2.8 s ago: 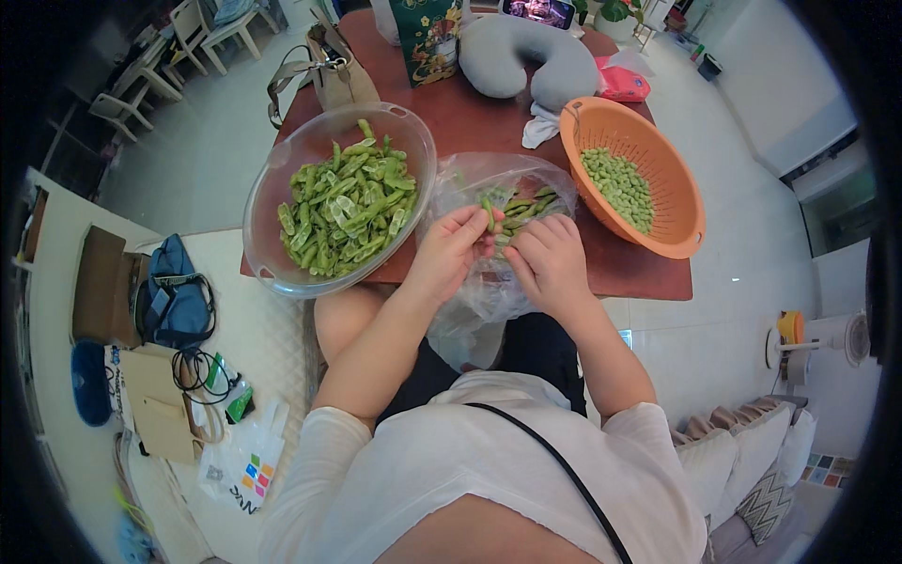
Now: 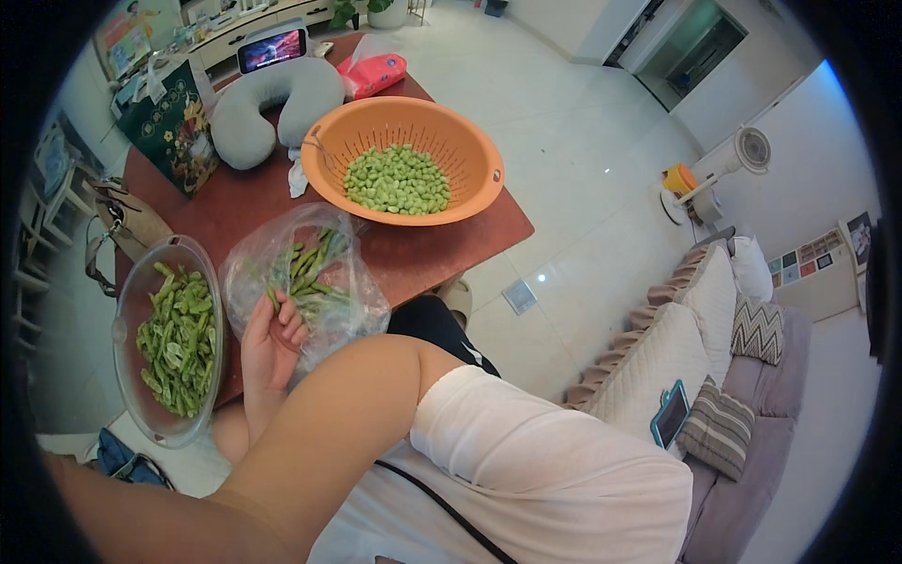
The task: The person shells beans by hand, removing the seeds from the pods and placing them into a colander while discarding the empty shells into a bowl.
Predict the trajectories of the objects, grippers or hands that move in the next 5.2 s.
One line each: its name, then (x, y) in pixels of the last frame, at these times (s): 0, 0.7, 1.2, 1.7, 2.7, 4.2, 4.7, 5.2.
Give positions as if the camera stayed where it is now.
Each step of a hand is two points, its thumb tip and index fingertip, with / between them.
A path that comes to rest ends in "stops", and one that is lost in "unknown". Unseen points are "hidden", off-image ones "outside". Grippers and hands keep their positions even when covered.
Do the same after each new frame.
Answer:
green bean pod: (272, 296) (289, 293) (286, 284) (303, 291) (310, 299) (312, 291) (309, 284) (317, 286)
left hand: (266, 297)/(278, 299) (279, 291)/(293, 291) (286, 291)/(299, 287) (311, 305)/(312, 308) (314, 308)/(319, 308) (318, 301)/(329, 309) (309, 295)/(330, 297) (318, 297)/(334, 303)

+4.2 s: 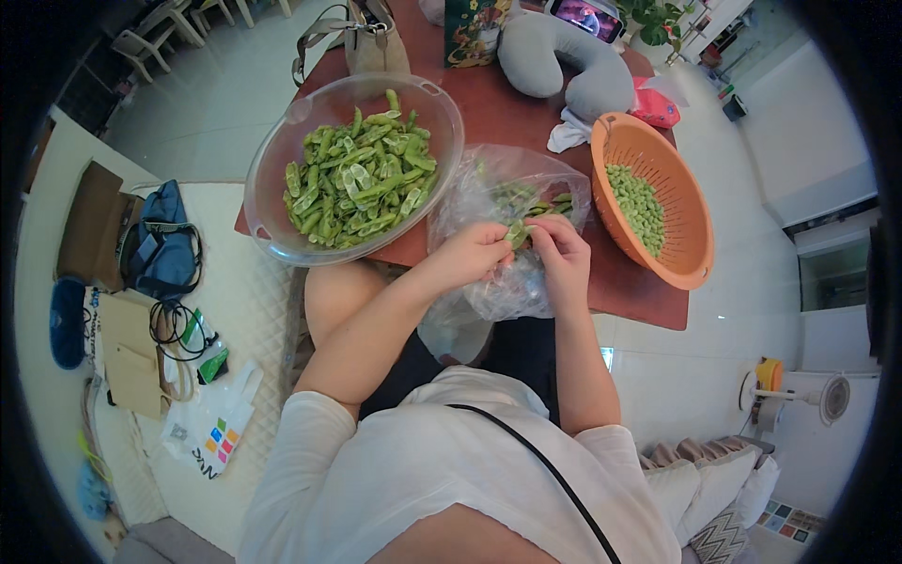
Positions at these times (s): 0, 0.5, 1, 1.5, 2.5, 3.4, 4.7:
left hand: (513, 245)/(515, 258) (514, 234)/(524, 249) (518, 242)/(523, 257) (515, 241)/(517, 259) (506, 245)/(508, 264) (499, 231)/(506, 246) (510, 257)/(514, 247)
right hand: (531, 234)/(527, 224) (542, 234)/(537, 224) (637, 223)/(644, 209) (521, 244)/(523, 233) (514, 244)/(512, 231) (534, 229)/(531, 215) (528, 229)/(524, 218)

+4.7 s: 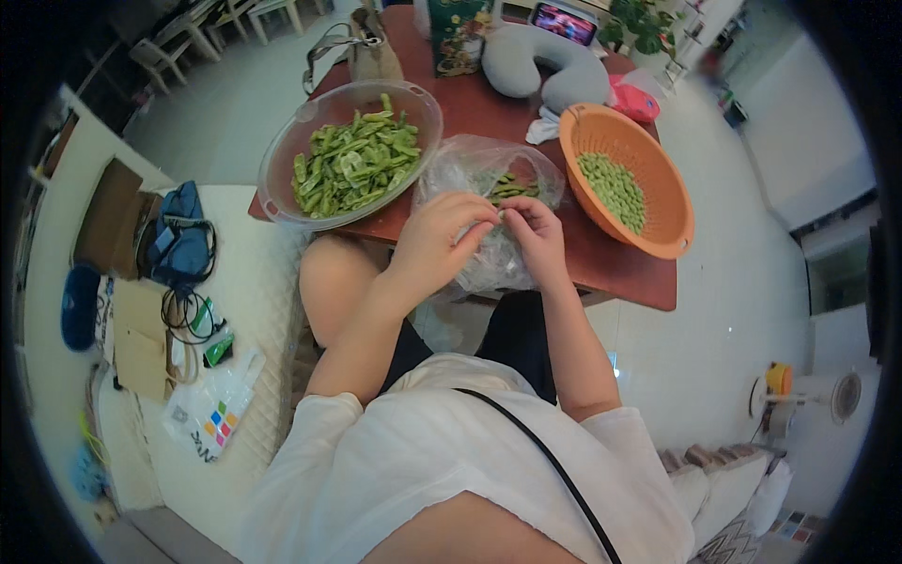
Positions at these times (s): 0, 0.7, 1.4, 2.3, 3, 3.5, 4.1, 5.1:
green bean pod: hidden hidden hidden hidden hidden (512, 219) (501, 217) (493, 199)
left hand: (483, 227)/(487, 217) (474, 230)/(480, 199) (466, 240)/(463, 229) (472, 187)/(467, 175) (459, 238)/(470, 219) (489, 238)/(492, 217) (486, 243)/(493, 230) (483, 199)/(497, 195)
right hand: (509, 212)/(504, 203) (536, 217)/(536, 203) (645, 192)/(647, 185) (567, 191)/(566, 167) (499, 189)/(498, 179) (533, 207)/(533, 202) (511, 240)/(524, 237) (515, 242)/(524, 237)

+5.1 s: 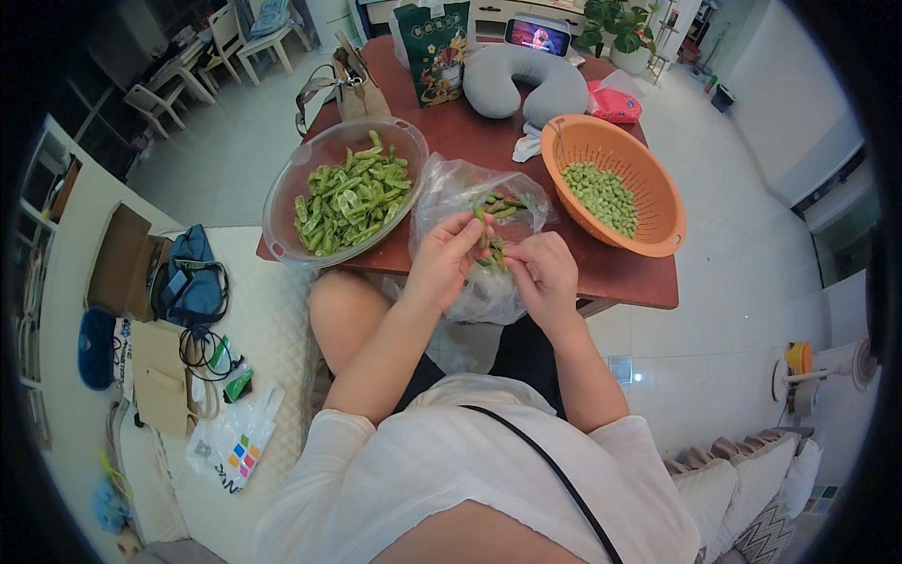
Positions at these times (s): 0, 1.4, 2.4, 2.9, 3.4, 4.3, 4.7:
green bean pod: (482, 221) (474, 228) (495, 235) (491, 242) stops
left hand: (473, 222)/(486, 217) (478, 246)/(489, 241) (493, 250)/(492, 254) (489, 236)/(495, 252) stops
right hand: (508, 260)/(515, 255) (492, 228)/(485, 215) (496, 239)/(498, 230) (498, 234)/(497, 229) (493, 246)/(494, 229) (494, 252)/(495, 240) (499, 253)/(501, 241)

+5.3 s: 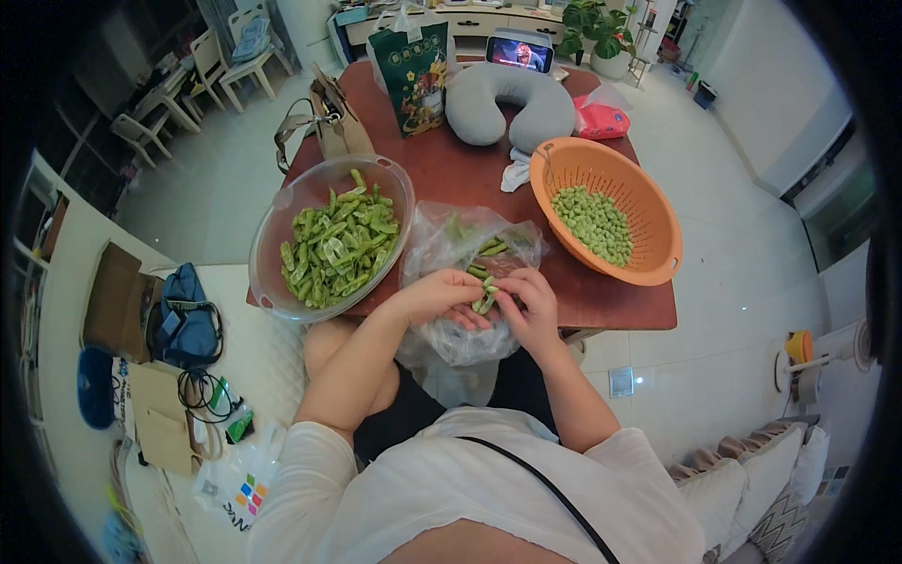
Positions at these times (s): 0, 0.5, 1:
right hand: (497, 296)/(499, 284) (602, 242)/(613, 226) (490, 293)/(493, 280)

